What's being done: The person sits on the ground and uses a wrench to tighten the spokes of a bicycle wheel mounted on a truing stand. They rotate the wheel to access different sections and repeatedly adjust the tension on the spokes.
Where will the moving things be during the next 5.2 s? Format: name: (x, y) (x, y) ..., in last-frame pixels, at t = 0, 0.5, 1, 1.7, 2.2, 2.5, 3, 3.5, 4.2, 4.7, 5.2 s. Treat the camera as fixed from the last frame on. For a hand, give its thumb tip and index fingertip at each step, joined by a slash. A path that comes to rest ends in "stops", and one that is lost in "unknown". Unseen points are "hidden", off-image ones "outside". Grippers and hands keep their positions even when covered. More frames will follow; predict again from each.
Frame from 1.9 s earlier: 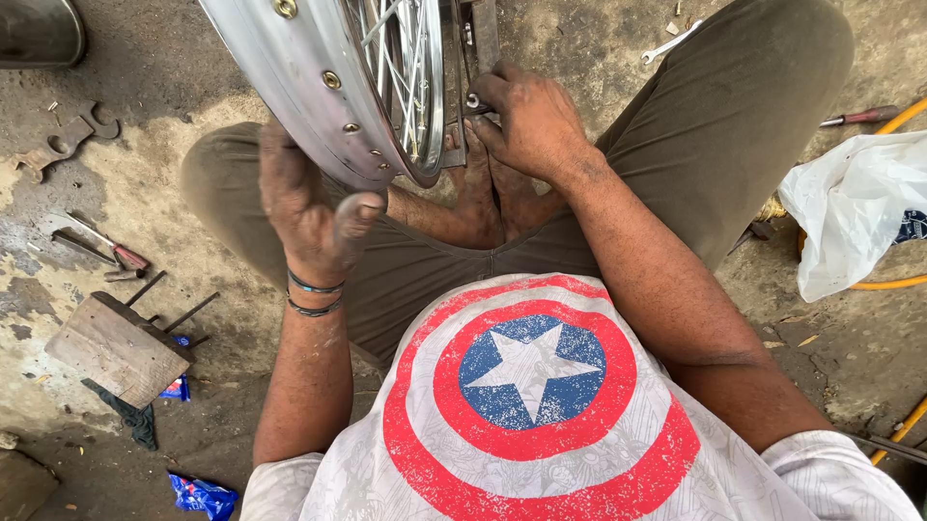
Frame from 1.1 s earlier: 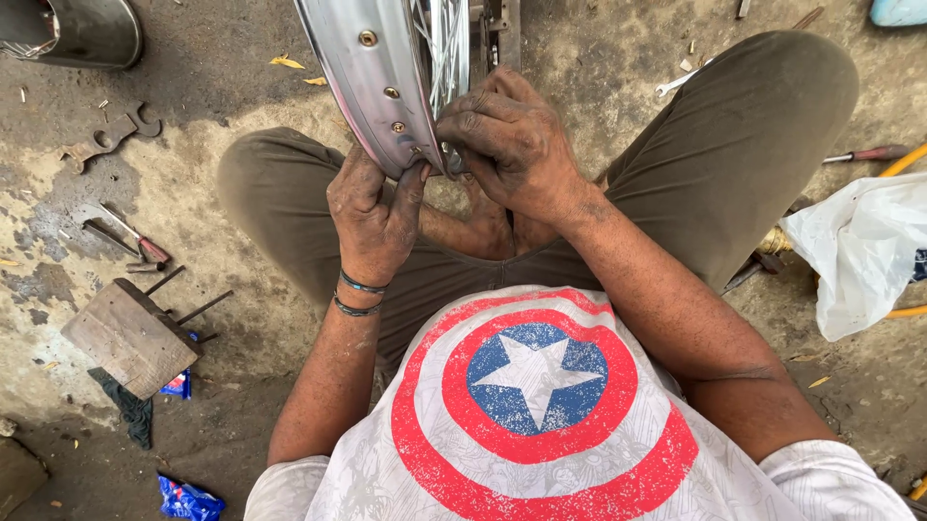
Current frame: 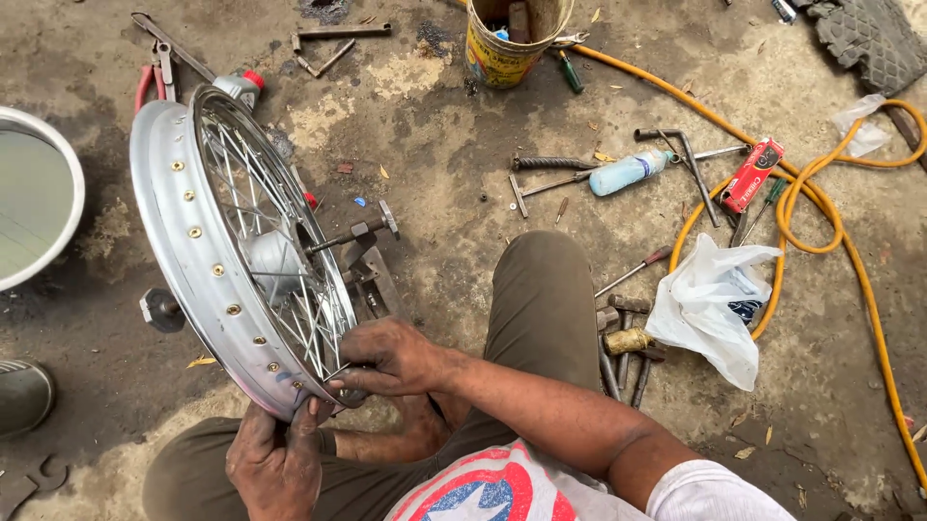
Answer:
silver spoked wheel: (246, 253) (265, 259) (269, 298) (250, 293) (241, 284) (229, 292) (243, 291) (233, 299) (268, 296) (296, 302) (311, 333)
small metal spoke wrench: (339, 372) (347, 357) (355, 343) (349, 334) (345, 335) (343, 335) (356, 320) (388, 300) (425, 278) (424, 264) (421, 291)
left hand: (312, 396)/(295, 379) (313, 393)/(296, 375) (322, 367)/(309, 367) (318, 368)/(307, 350) (320, 369)/(309, 344) (309, 374)/(301, 346) (319, 369)/(305, 344) (313, 370)/(311, 348) (228, 231)/(218, 219) (327, 390)/(323, 360) (291, 373)/(291, 356)
right hand: (339, 386)/(352, 371) (327, 372)/(330, 346) (352, 354)/(353, 337) (345, 349)/(339, 339) (302, 291)/(293, 296) (334, 311)/(360, 323) (349, 324)/(376, 342) (359, 328)/(379, 346) (432, 287)/(432, 301) (431, 278)/(429, 288) (429, 298)/(423, 297)

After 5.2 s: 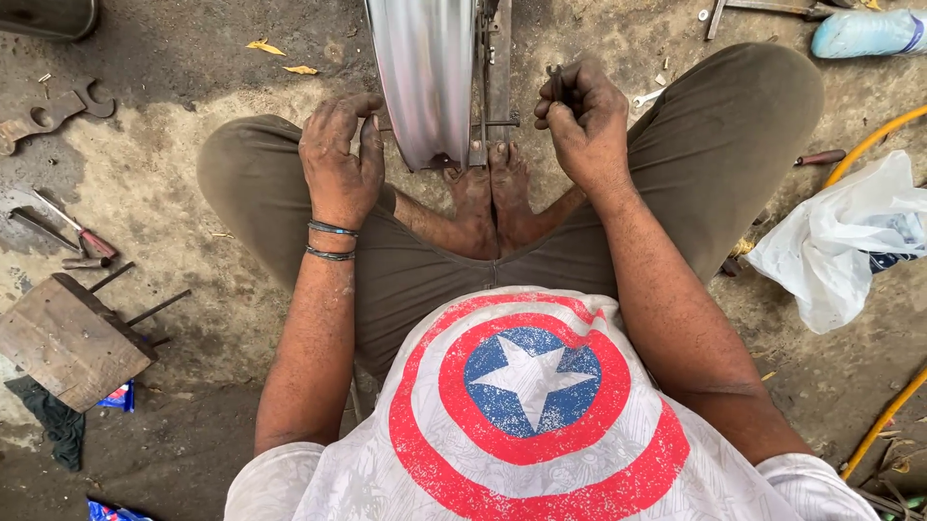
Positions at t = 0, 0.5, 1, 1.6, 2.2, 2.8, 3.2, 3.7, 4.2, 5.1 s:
silver spoked wheel: (423, 72) (423, 72) (423, 72) (423, 72) (428, 85) (428, 89) (427, 88) (421, 94) (471, 62) (462, 67)
small metal spoke wrench: (558, 87) (507, 132) (511, 133) (509, 126) stops
left hand: (369, 125)/(375, 103) (382, 126)/(380, 111) (382, 137)/(379, 114) (380, 140)/(381, 115) (413, 180)/(416, 151) (449, 181)/(442, 166) (447, 180)/(444, 165) (445, 176)/(439, 158) (434, 158)/(362, 79) (443, 164)/(376, 97)
right hand: (562, 102)/(557, 96) (510, 142)/(507, 126) (510, 138)/(509, 129) (498, 131)/(509, 133) (501, 132)/(510, 129) (501, 133)/(512, 133) (500, 136)/(507, 128) (497, 136)/(506, 128) (499, 134)/(506, 122) (499, 133)/(504, 115)

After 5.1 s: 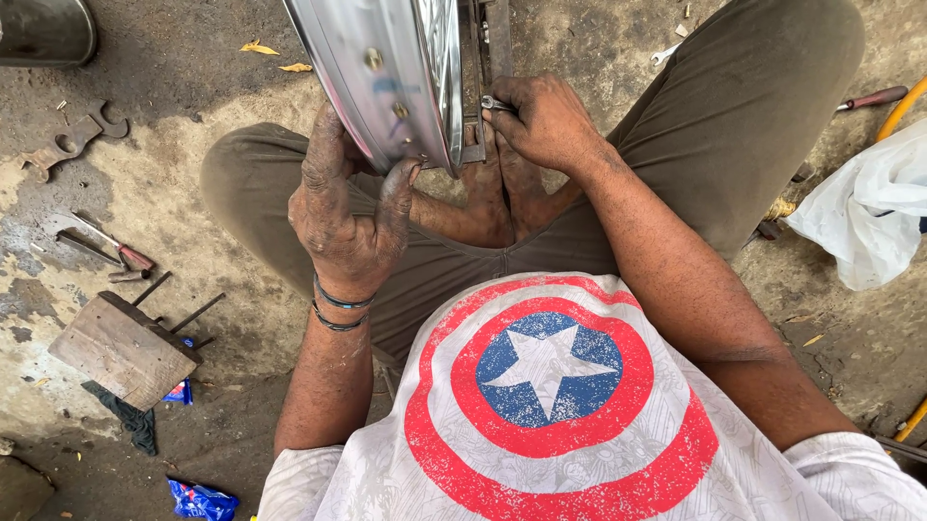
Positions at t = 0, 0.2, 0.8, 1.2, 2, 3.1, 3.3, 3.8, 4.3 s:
silver spoked wheel: (384, 75) (383, 76) (378, 81) (377, 82) (370, 70) outside outside outside outside
small metal spoke wrench: (495, 104) (495, 105) (493, 103) (493, 103) (491, 104) (427, 136) (432, 133) (443, 126) (430, 112)
left hand: (415, 163)/(330, 103) (413, 165)/(329, 105) (414, 167)/(325, 104) (417, 167)/(327, 102) (416, 174)/(403, 152) (396, 161)/(381, 146) (395, 169)/(384, 153) (404, 174)/(395, 156) (404, 170)/(394, 154)
right hand: (484, 115)/(489, 95) (483, 115)/(489, 94) (483, 114)/(490, 99) (482, 114)/(489, 96) (482, 115)/(489, 102) (432, 131)/(413, 99) (404, 109)/(398, 78) (438, 138)/(449, 146) (417, 106)/(440, 96)

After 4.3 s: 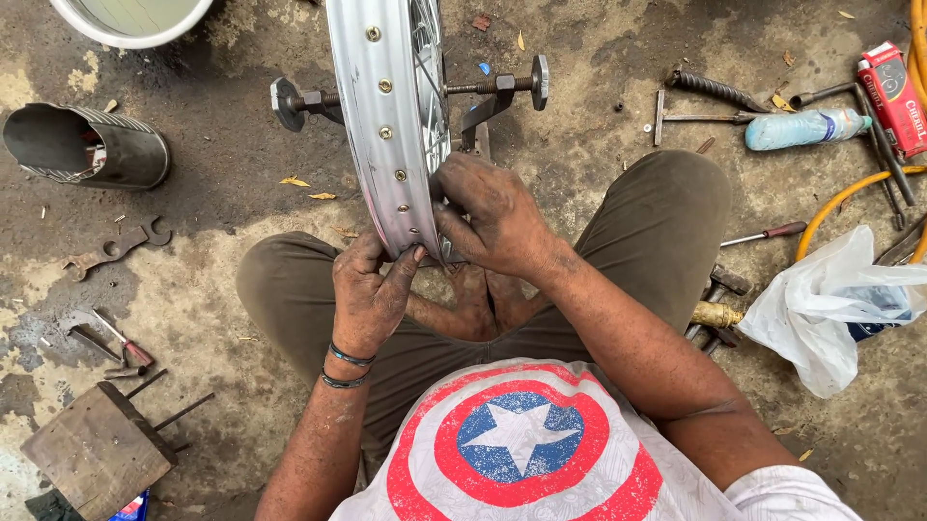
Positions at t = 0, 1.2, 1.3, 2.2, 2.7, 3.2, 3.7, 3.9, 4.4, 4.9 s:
silver spoked wheel: (388, 109) (392, 128) (383, 125) (425, 71) (445, 47) (406, 150) (406, 150) (406, 150) (406, 150) (405, 166)
small metal spoke wrench: (446, 207) (459, 222) (456, 230) (493, 211) (502, 199) (525, 164) (499, 215) stops
left hand: (423, 249)/(416, 237) (428, 253)/(420, 244) (426, 253)/(421, 242) outside (336, 177)/(358, 150) (319, 185)/(315, 170) (341, 188)/(339, 176) (345, 186)/(345, 175) (359, 195)/(358, 189) (432, 271)/(415, 244)
right hand: (438, 203)/(454, 197) (460, 190)/(481, 211) (458, 212)/(482, 227) (507, 223)/(519, 223) (509, 210)/(524, 210) (544, 181)/(534, 169) (489, 218)/(492, 210) (482, 226)/(483, 215) stops

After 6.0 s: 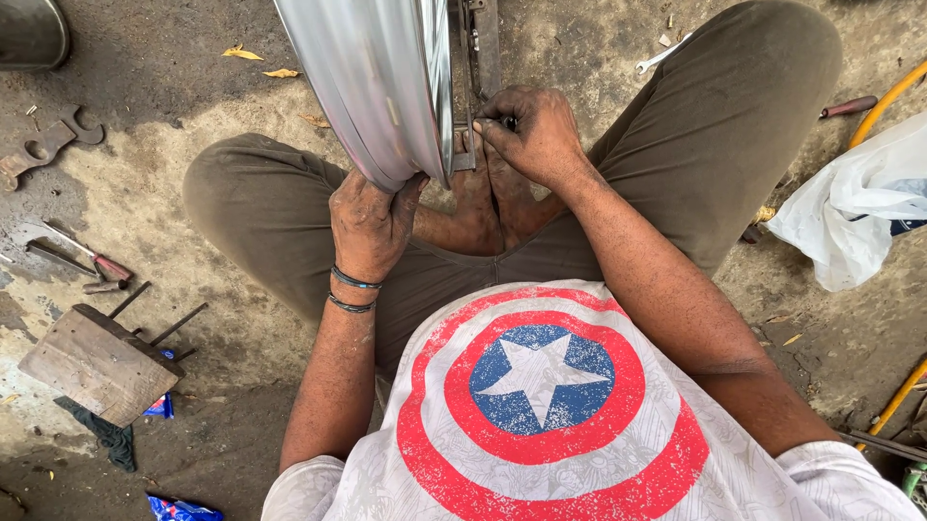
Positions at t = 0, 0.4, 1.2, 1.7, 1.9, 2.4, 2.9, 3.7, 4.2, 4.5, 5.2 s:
silver spoked wheel: (372, 81) (373, 82) (408, 60) (399, 68) (403, 68) (400, 77) (394, 83) (391, 87) (400, 81) (397, 87) (381, 92)
left hand: (423, 177)/(413, 163) (424, 179)/(413, 163) (380, 186)/(374, 168) (403, 180)/(368, 157) (408, 175)/(372, 160) (417, 178)/(380, 155) (420, 178)/(385, 155) (419, 179)/(386, 155) (419, 179)/(390, 162) (405, 170)/(380, 158) (420, 170)/(415, 155)

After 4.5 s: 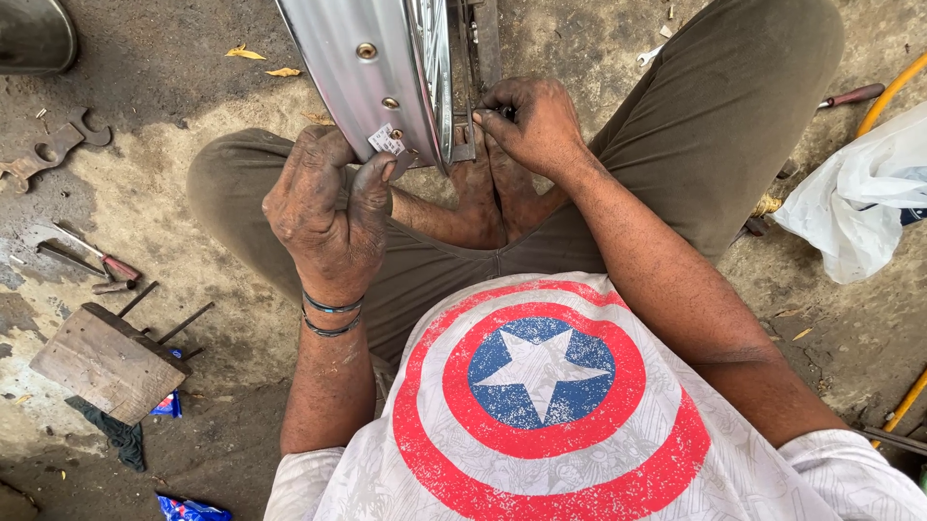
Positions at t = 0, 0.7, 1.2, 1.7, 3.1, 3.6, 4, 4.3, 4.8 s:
silver spoked wheel: (371, 75) (365, 74) (360, 79) outside outside outside outside outside outside
small metal spoke wrench: (504, 111) (499, 111) (472, 118) (425, 129) hidden hidden hidden hidden (439, 55)
left hand: (397, 166)/(371, 154) (413, 166)/(408, 151) (406, 176)/(394, 161) (390, 155)/(370, 134) (385, 159)/(367, 125) (387, 161)/(369, 132) (384, 159)/(371, 132) (384, 159)/(374, 140) (377, 166)/(360, 143)
right hand: (479, 118)/(489, 112) (474, 117)/(484, 110) (505, 92)/(492, 68) (429, 136)/(411, 108) (416, 139)/(403, 108) (426, 137)/(442, 113) (407, 131)/(402, 104) (418, 150)/(415, 110) (449, 76)/(489, 115)

